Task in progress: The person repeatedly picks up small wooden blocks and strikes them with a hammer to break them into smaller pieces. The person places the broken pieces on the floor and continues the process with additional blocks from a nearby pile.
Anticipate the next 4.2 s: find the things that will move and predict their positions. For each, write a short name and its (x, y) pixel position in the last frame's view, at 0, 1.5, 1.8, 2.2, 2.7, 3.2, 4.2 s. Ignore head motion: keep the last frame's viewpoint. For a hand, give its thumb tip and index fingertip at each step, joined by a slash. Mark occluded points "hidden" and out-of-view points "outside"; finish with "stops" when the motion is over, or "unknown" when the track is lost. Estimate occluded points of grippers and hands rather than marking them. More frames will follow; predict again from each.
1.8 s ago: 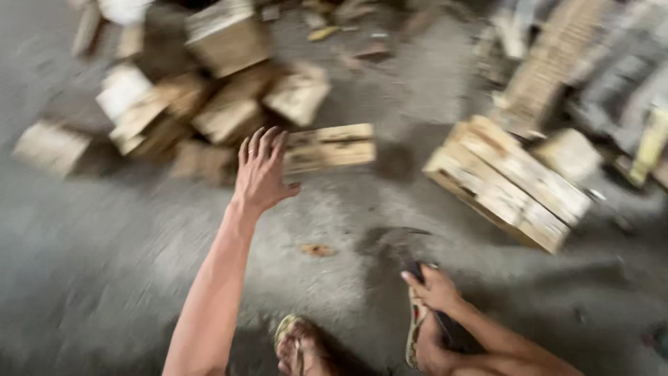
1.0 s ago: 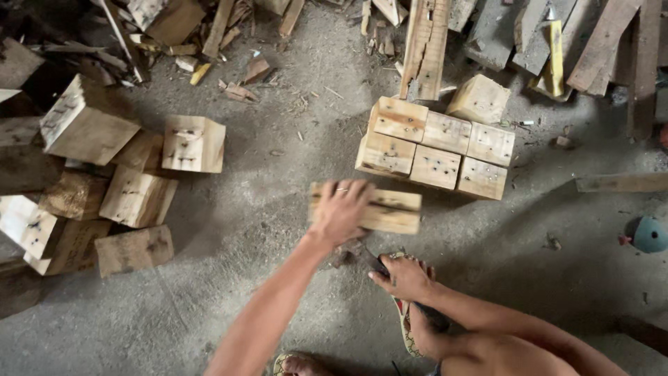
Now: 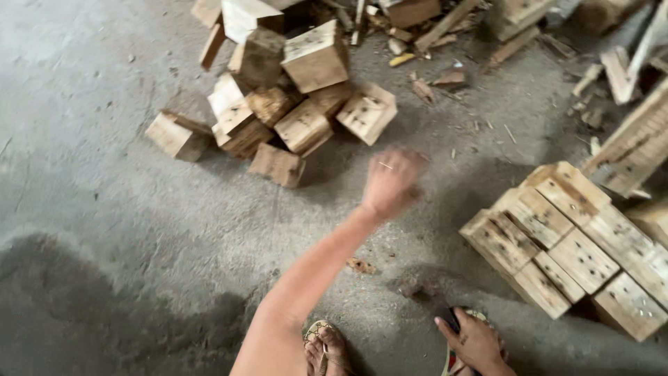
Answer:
claw hammer with dark handle: (447, 315) hidden hidden (454, 307) (440, 315) (432, 315) (448, 316)
wooden pallet block with nailed board remnant: (179, 136) (177, 120) (203, 156) (292, 210) (408, 194) (444, 202) (345, 210)
left hand: (416, 197)/(421, 159) (179, 102)/(155, 96) (155, 167)/(143, 168) (232, 205)/(228, 194) (438, 139)/(437, 141) (481, 140)/(482, 141) (325, 236)/(302, 195)

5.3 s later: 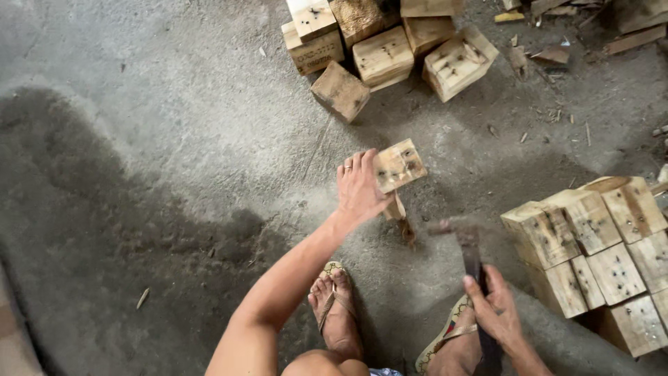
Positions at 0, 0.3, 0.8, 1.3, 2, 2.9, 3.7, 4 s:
claw hammer with dark handle: (473, 266) (554, 241) (527, 214) (501, 200) (570, 210) (456, 210) (449, 286) (449, 288)
left hand: (390, 194)/(373, 148) (397, 190)/(392, 147) (397, 192)/(390, 146) (396, 197)/(391, 147) (397, 190)/(392, 145) (392, 190)/(389, 142) (382, 196)/(405, 188) (383, 194)/(397, 162)
right hand: (468, 280)/(471, 273) (513, 249)/(522, 241) (500, 224)/(506, 224) (490, 206)/(504, 208) (535, 223)/(531, 219) (454, 204)/(473, 204) (434, 295)/(445, 289) (433, 294)/(445, 290)

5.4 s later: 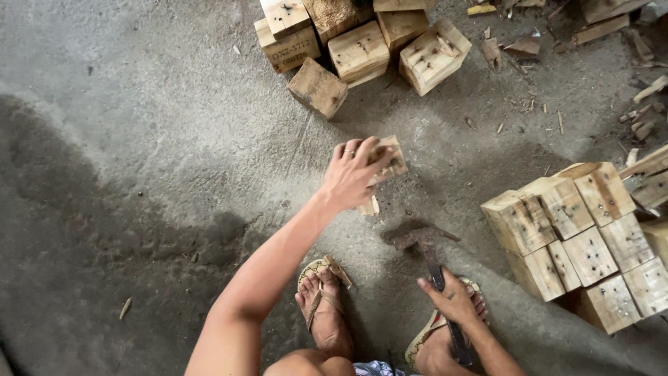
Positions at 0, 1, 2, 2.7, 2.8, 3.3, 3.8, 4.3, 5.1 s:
claw hammer with dark handle: (436, 278) (468, 194) (452, 277) (468, 245) (459, 242) (567, 251) (442, 211) (511, 204) (431, 196)
wooden pallet block with nailed board remnant: (380, 164) (392, 160) (355, 150) (387, 186) (387, 186) (385, 189) (390, 191) (398, 180) (400, 175)
left hand: (369, 188)/(391, 155) (375, 181)/(380, 125) (299, 162)/(311, 157) (394, 154)/(392, 153) (393, 146)/(392, 142) (394, 225)/(348, 175) (388, 224)/(359, 174) (399, 209)/(367, 159) (403, 209)/(372, 157)
right hand: (423, 281)/(431, 278) (454, 192)/(467, 195) (435, 278)/(446, 279) (457, 268)/(457, 256) (452, 255)/(456, 245) (491, 249)/(490, 228) (429, 216)/(445, 216) (445, 192)/(458, 194) (417, 202)/(435, 197)

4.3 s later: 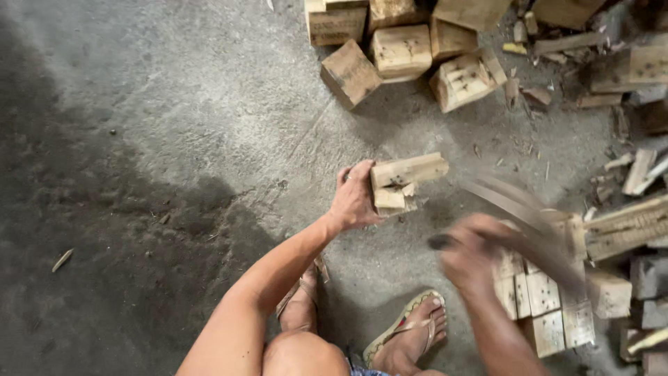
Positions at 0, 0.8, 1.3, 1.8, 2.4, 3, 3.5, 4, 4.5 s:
claw hammer with dark handle: (506, 238) (425, 211) (554, 221) (451, 212) (440, 219) (504, 209) (432, 210) (472, 217) (645, 299)
left hand: (388, 215)/(372, 160) (391, 216)/(377, 160) (391, 213)/(378, 156) (392, 218)/(385, 161) (389, 216)/(381, 160) (392, 219)/(382, 160) (401, 215)/(379, 162) (395, 224)/(387, 166) (399, 222)/(382, 168)
right hand: (450, 213)/(457, 217) (411, 214)/(426, 213) (520, 229)/(512, 228) (441, 213)/(448, 216) (431, 213)/(443, 217) (492, 218)/(486, 219) (417, 211)/(430, 212) (450, 221)/(455, 217) (659, 316)/(636, 277)

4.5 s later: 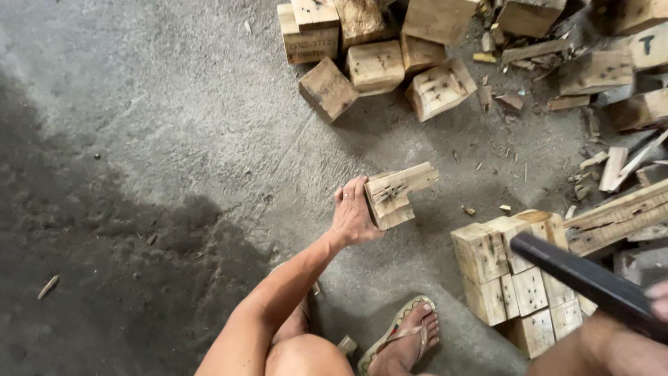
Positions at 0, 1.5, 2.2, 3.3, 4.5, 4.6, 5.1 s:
claw hammer with dark handle: (605, 290) (520, 236) (386, 217) (398, 237) (431, 248) (421, 254) (415, 278)
wooden pallet block with nailed board remnant: (389, 200) (364, 201) (350, 199) (353, 192) (343, 186) (346, 192) (351, 209)
left hand: (383, 229)/(362, 177) (357, 230)/(340, 170) (349, 225)/(333, 171) (346, 203)/(355, 154) (324, 218)/(311, 166) (337, 226)/(312, 169) (341, 234)/(332, 189)
right hand: (618, 306)/(598, 270) (475, 221)/(480, 223) (384, 212)/(404, 212) (392, 239)/(404, 237) (415, 247)/(422, 247) (410, 251)/(415, 250) (404, 279)/(413, 265)

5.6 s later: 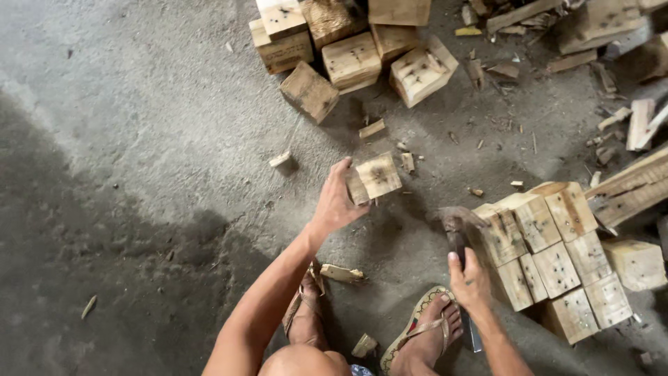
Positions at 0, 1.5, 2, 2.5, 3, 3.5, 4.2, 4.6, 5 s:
claw hammer with dark handle: (459, 261) (444, 227) (409, 215) (409, 208) (410, 204) (415, 291) (401, 295) (379, 310) (383, 322)
wooden pallet block with nailed board remnant: (375, 179) (378, 176) (374, 180) (372, 179) (373, 179) (393, 241) (437, 245) (436, 248) (433, 255)
left hand: (366, 203)/(351, 160) (375, 207)/(354, 165) (372, 208)/(350, 168) (371, 208)/(350, 169) (368, 208)/(351, 168) (368, 253)/(381, 209) (414, 246)/(442, 211) (411, 241)/(443, 216) (401, 239)/(434, 223)
right hand: (449, 254)/(458, 250) (435, 230)/(440, 231) (396, 217)/(412, 220) (401, 208)/(416, 209) (400, 217)/(414, 214) (409, 299)/(429, 288) (399, 298)/(423, 283) (381, 323)/(390, 298) (422, 293)/(441, 281)

